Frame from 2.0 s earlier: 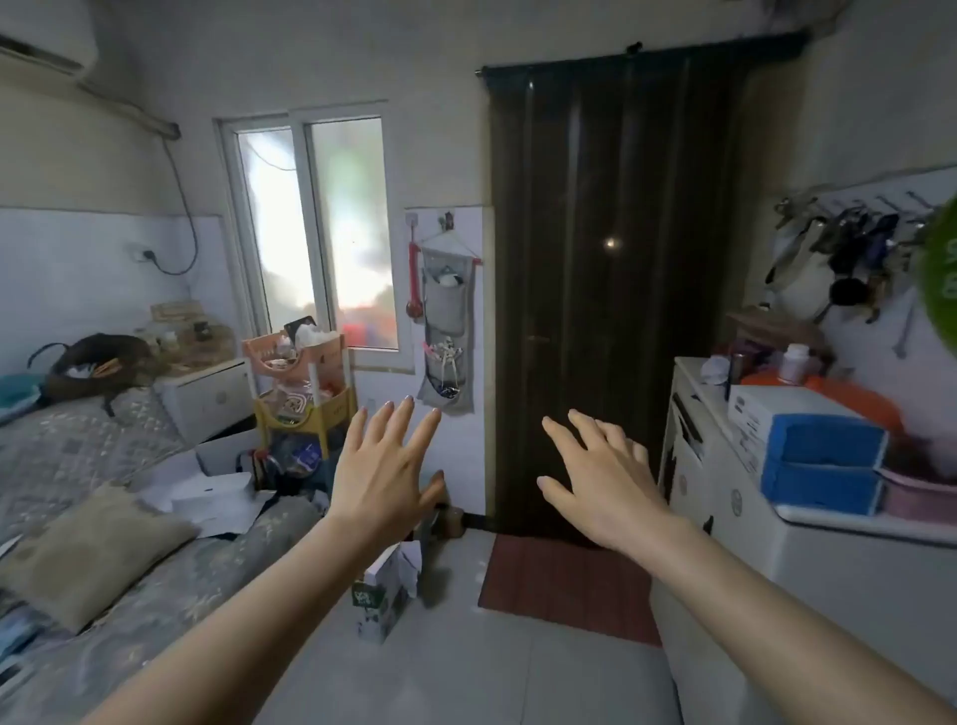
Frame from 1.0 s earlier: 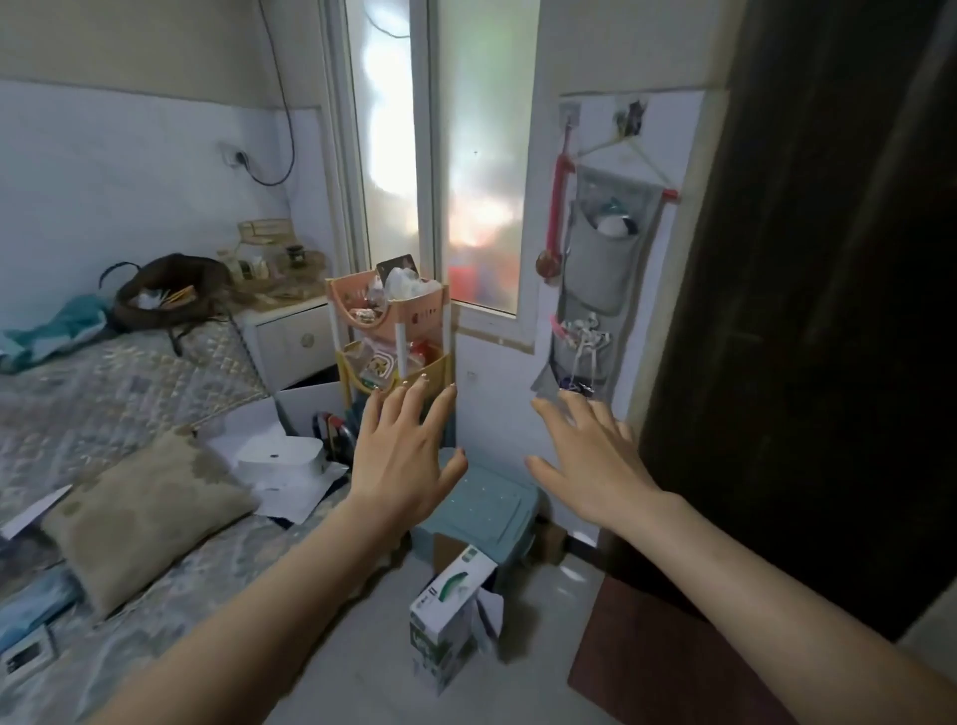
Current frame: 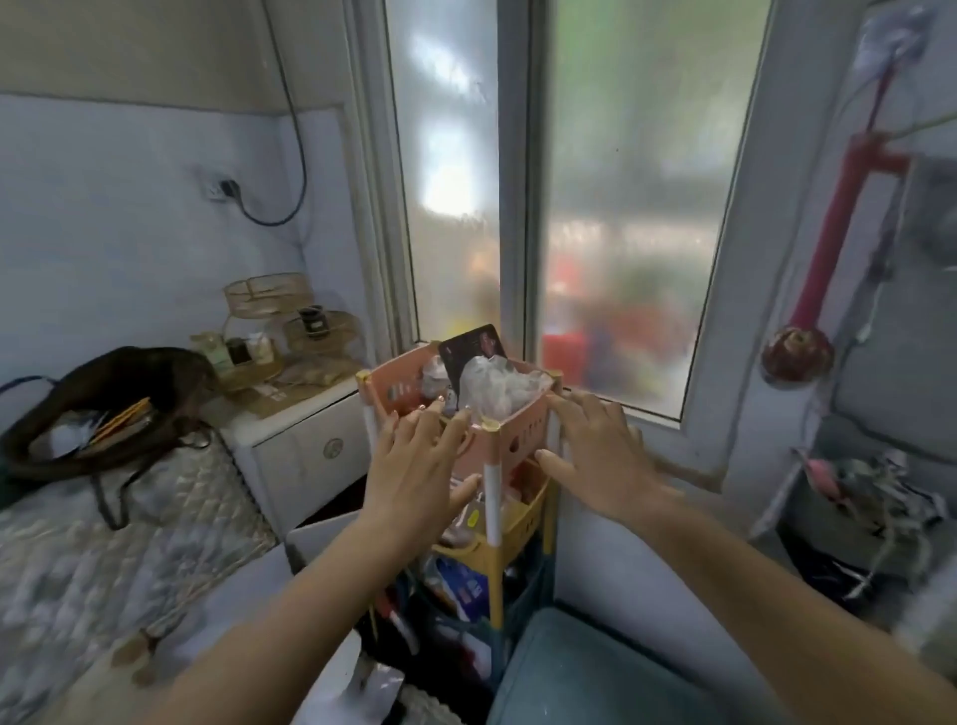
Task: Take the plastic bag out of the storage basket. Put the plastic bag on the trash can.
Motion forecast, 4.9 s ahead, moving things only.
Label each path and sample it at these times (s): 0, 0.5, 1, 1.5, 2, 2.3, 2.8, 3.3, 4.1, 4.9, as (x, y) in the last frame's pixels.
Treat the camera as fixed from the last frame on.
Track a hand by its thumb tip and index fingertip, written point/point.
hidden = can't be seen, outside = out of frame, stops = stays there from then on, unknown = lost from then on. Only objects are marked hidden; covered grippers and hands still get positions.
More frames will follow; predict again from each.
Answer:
clear plastic bag: (498, 389) (498, 389) (485, 392) (486, 363) (585, 444) (840, 692) hidden hidden hidden hidden
left hand: (481, 469)/(467, 399) (501, 398)/(487, 342) (485, 398)/(476, 353) (484, 347)/(477, 327) (584, 391)/(569, 381) (855, 587)/(837, 539) unknown
right hand: (536, 447)/(548, 388) (508, 378)/(524, 343) (487, 390)/(489, 367) (491, 350)/(499, 339) (602, 407)/(641, 382) outside unknown

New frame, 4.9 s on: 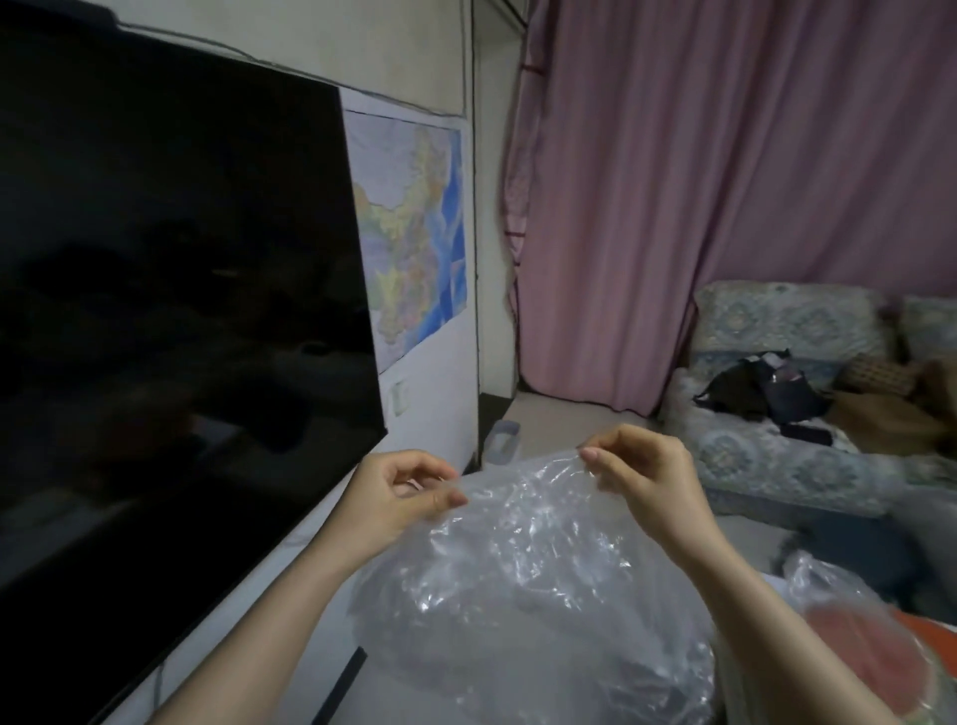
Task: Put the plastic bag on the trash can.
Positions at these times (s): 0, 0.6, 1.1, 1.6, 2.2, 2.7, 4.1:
clear plastic bag: (535, 590) (535, 376) (570, 300) (559, 275) (538, 276) (530, 265) (533, 276)
left hand: (466, 503)/(460, 482) (532, 310)/(530, 312) (565, 288)/(558, 261) (541, 259)/(541, 259) (515, 259)/(510, 256) (518, 255)/(502, 253) (527, 272)/(525, 275)
right hand: (580, 449)/(586, 461) (538, 352)/(549, 309) (575, 274)/(579, 274) (569, 257)/(574, 259) (544, 262)/(552, 266) (512, 249)/(505, 247) (515, 266)/(511, 261)

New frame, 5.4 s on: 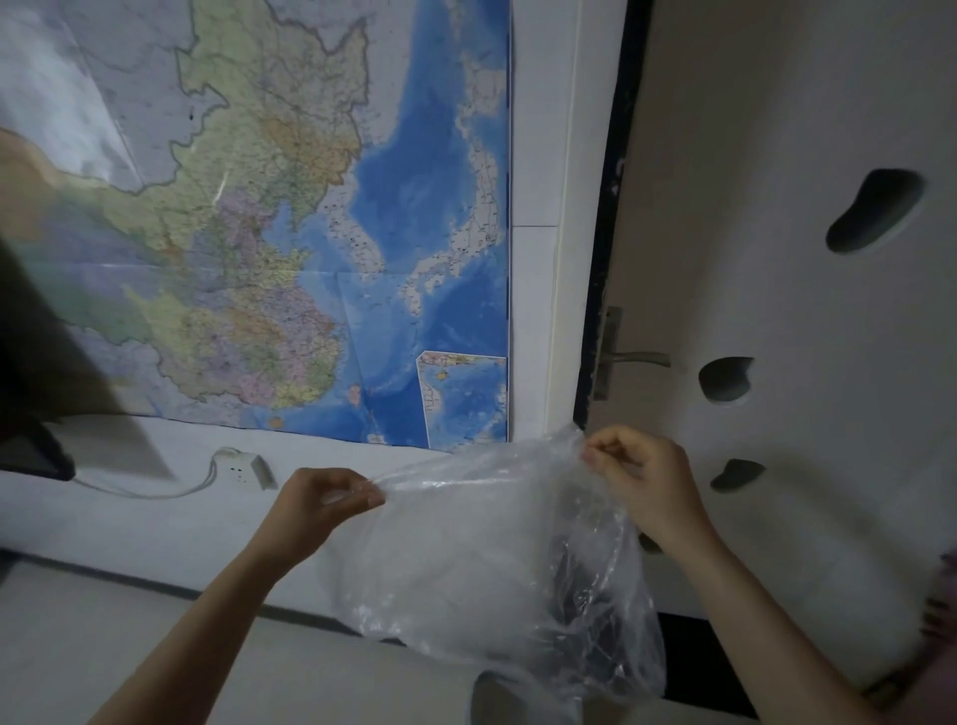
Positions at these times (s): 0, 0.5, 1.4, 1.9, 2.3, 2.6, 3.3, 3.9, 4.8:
clear plastic bag: (501, 561) (525, 605) (545, 628) (545, 614) (549, 591) (554, 667) outside outside outside
left hand: (384, 498)/(384, 503) (517, 467)/(516, 451) (483, 492)/(485, 496) (471, 518)/(435, 457) (472, 588)/(452, 544) (489, 639)/(484, 625) outside/(477, 674) outside/(494, 678) outside/(469, 701)
right hand: (581, 454)/(580, 457) (516, 463)/(518, 454) (573, 553)/(578, 490) (552, 532)/(559, 528) (599, 524)/(595, 526) (604, 597)/(608, 598) outside/(582, 686) outside/(549, 688) outside/(588, 704)

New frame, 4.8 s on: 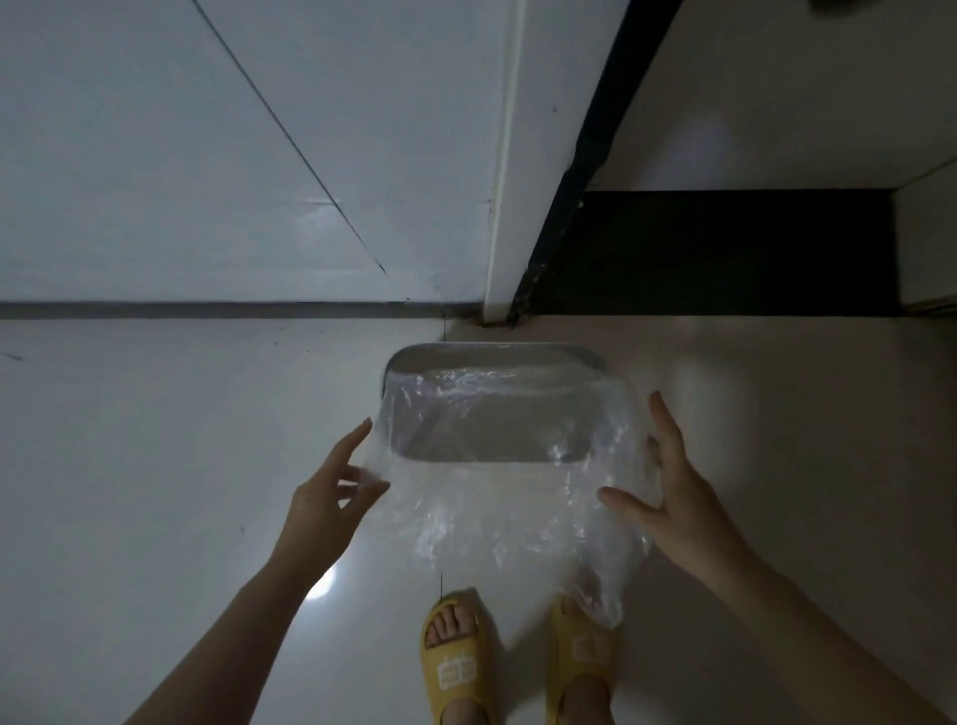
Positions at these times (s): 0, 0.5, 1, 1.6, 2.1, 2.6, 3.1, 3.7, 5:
clear plastic bag: (505, 478) (505, 504) (499, 509) (497, 489) (492, 458) (494, 444) (491, 449) (491, 438) (456, 406)
left hand: (389, 484)/(371, 419) (398, 440)/(391, 400) (409, 407)/(392, 373) (411, 420)/(351, 352) (408, 446)/(375, 383) (413, 432)/(361, 370) (412, 502)/(356, 418) (409, 466)/(386, 392) (342, 345)/(335, 366)
right hand: (594, 488)/(651, 390) (585, 426)/(585, 368) (560, 395)/(562, 374) (588, 472)/(566, 401) (579, 414)/(568, 378) (577, 408)/(573, 360) (588, 498)/(576, 411) (564, 451)/(556, 401) (473, 338)/(482, 343)

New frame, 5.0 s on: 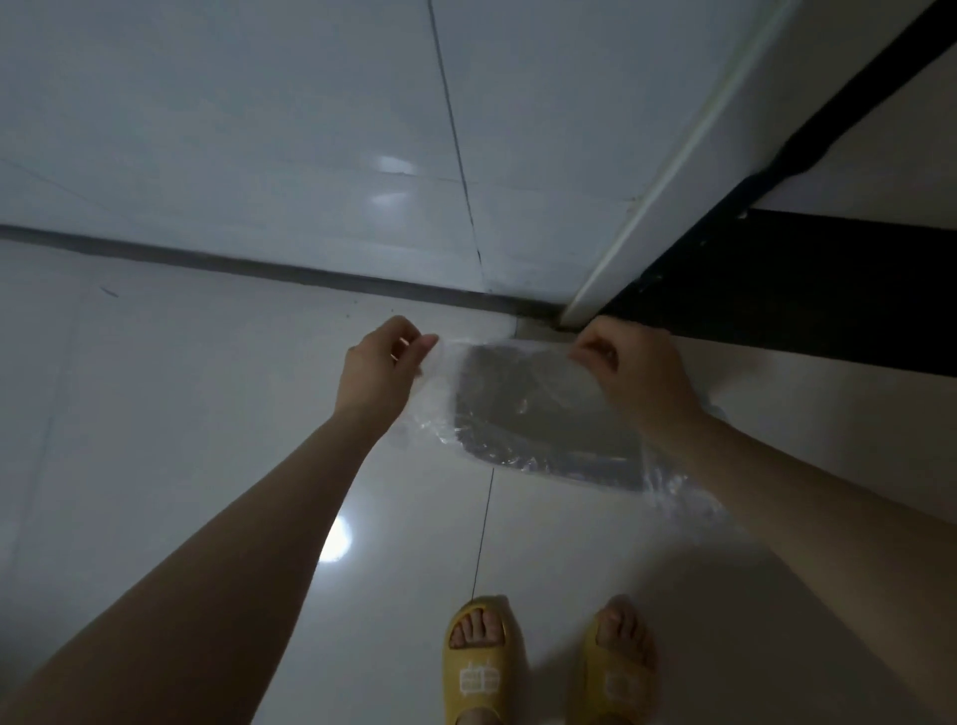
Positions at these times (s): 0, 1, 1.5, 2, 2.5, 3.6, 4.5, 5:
clear plastic bag: (541, 416) (586, 413) (603, 415) (594, 420) (597, 418) (576, 418) (587, 424) (585, 422)
left hand: (432, 332)/(421, 352) (560, 353)/(560, 317) (651, 405)/(649, 342) (634, 446)/(647, 346) (459, 416)/(394, 355) (442, 450)/(424, 442) (484, 485)/(490, 336) (477, 488)/(488, 332)
right hand: (571, 347)/(580, 353) (645, 360)/(678, 318) (754, 389)/(775, 348) (738, 446)/(731, 411) (725, 509)/(748, 461) (671, 523)/(666, 511) (670, 516)/(704, 366) (675, 526)/(710, 370)

